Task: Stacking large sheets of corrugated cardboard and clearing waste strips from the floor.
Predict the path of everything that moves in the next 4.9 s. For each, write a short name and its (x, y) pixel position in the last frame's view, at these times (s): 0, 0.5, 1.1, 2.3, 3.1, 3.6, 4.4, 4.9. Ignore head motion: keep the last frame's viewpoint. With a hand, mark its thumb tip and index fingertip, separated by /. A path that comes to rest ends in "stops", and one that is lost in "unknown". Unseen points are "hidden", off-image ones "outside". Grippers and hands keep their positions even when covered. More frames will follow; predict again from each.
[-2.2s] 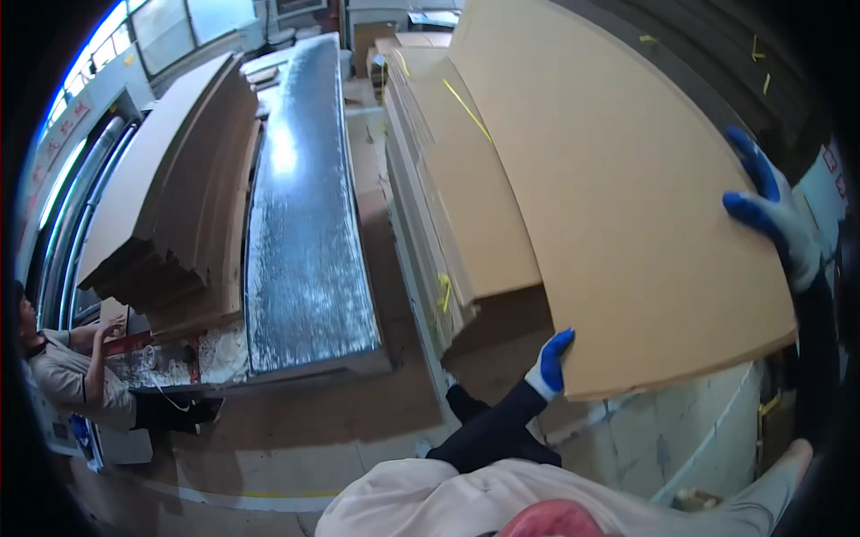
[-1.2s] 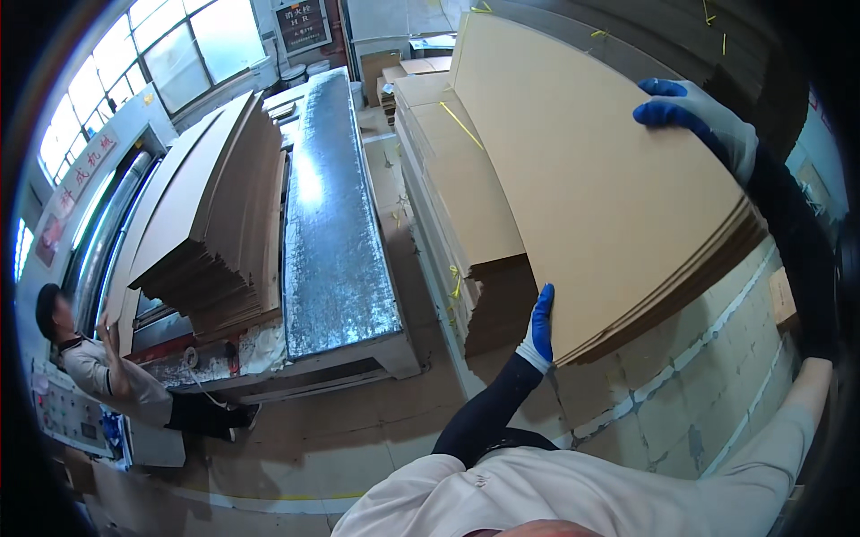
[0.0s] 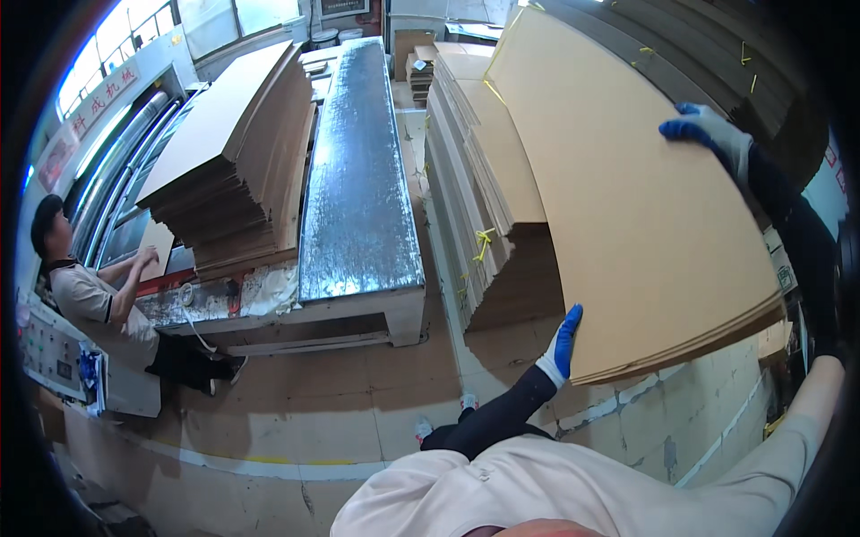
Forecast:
bundle of large corrugated cardboard sheets: (625, 201) (626, 233) (631, 236) (622, 97) (394, 123) (245, 101) (225, 117) (221, 118)
left hand: (577, 308)/(599, 308) (574, 342)/(594, 344) (576, 347)/(598, 345) (455, 273)/(439, 197) (196, 283)/(186, 204) (120, 179)/(126, 151) (157, 150)/(170, 150) (145, 169)/(156, 165)
right hand: (666, 124)/(669, 130) (700, 184)/(695, 163) (691, 180)/(676, 154) (731, 296)/(728, 275) (594, 248)/(610, 220) (404, 34)/(415, 18) (260, 84)/(262, 92) (257, 84)/(256, 96)

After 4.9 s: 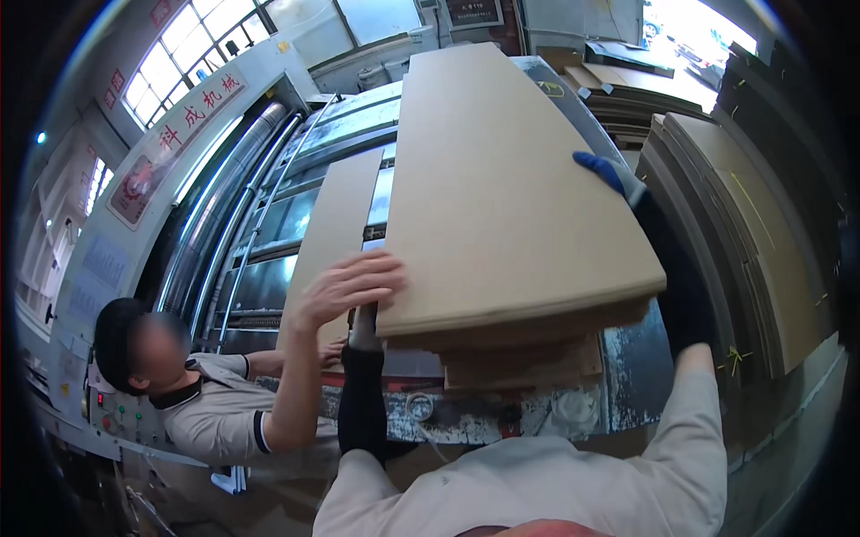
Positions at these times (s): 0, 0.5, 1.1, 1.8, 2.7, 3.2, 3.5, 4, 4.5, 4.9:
bundle of large corrugated cardboard sheets: (497, 188) (753, 192) stops
left hand: (360, 264)/(376, 251) (370, 330)/(380, 326) (581, 441)/(582, 438) (682, 428)/(674, 424) (695, 386)/(685, 385) (727, 389)/(718, 391) (729, 400)/(722, 399) (731, 435)/(725, 433) (755, 430)/(749, 428) (766, 436)/(761, 431)
right hand: (580, 159)/(565, 172) (701, 179)/(684, 175) (634, 450)/(633, 444) (705, 471)/(702, 466) (779, 296)/(780, 288) (785, 310)/(783, 303) (795, 383)/(794, 377) (774, 445)/(774, 440) (784, 426)/(789, 416) (785, 425)/(789, 417)

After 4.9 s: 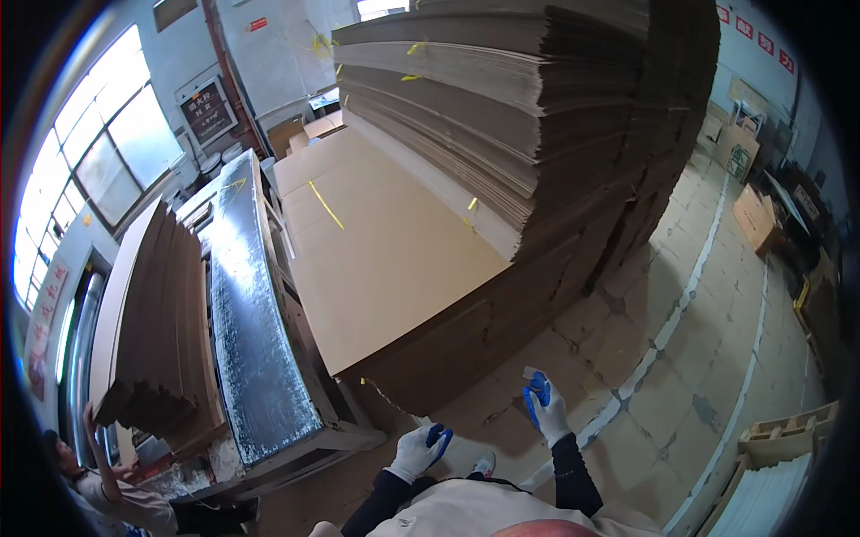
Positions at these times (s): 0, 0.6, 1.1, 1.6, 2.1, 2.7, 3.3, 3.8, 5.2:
left hand: (449, 435)/(443, 429) (476, 415)/(470, 409) (456, 415)/(451, 408) (451, 423)/(446, 415) (450, 425)/(445, 416) (451, 428)/(447, 424) (452, 430)/(449, 423) (473, 433)/(469, 426) (648, 347)/(639, 345)
right hand: (530, 394)/(538, 377) (546, 411)/(558, 399) (511, 410)/(522, 399) (496, 417)/(508, 406) (480, 419)/(493, 410) (486, 424)/(498, 418) (485, 425)/(496, 419) (498, 425)/(507, 420) (649, 376)/(649, 374)

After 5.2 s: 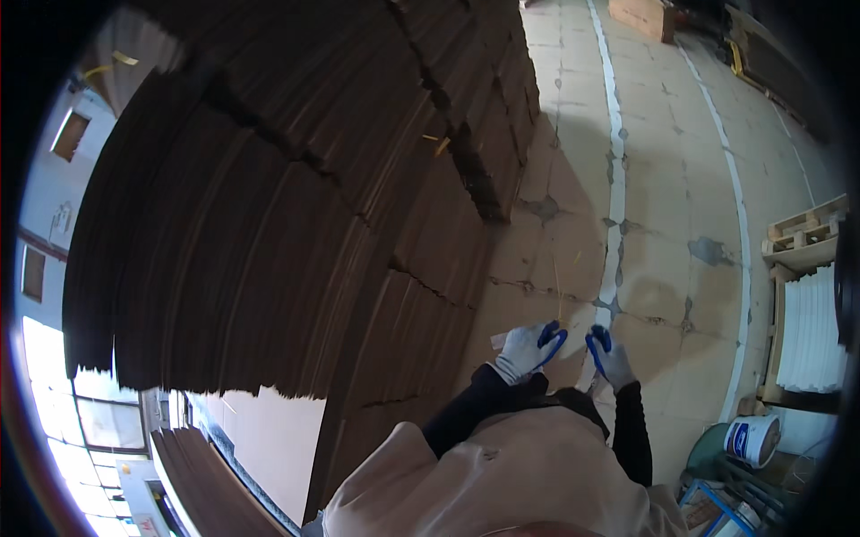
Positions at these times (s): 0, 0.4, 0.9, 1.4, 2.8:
left hand: (562, 336)/(553, 329) (563, 302)/(552, 302) (547, 359)/(543, 378) (550, 202)/(552, 215) (663, 285)/(654, 294)
right hand: (593, 341)/(595, 331) (594, 298)/(588, 293) (661, 206)/(655, 207) (624, 160)/(619, 163) (620, 162)/(615, 164)

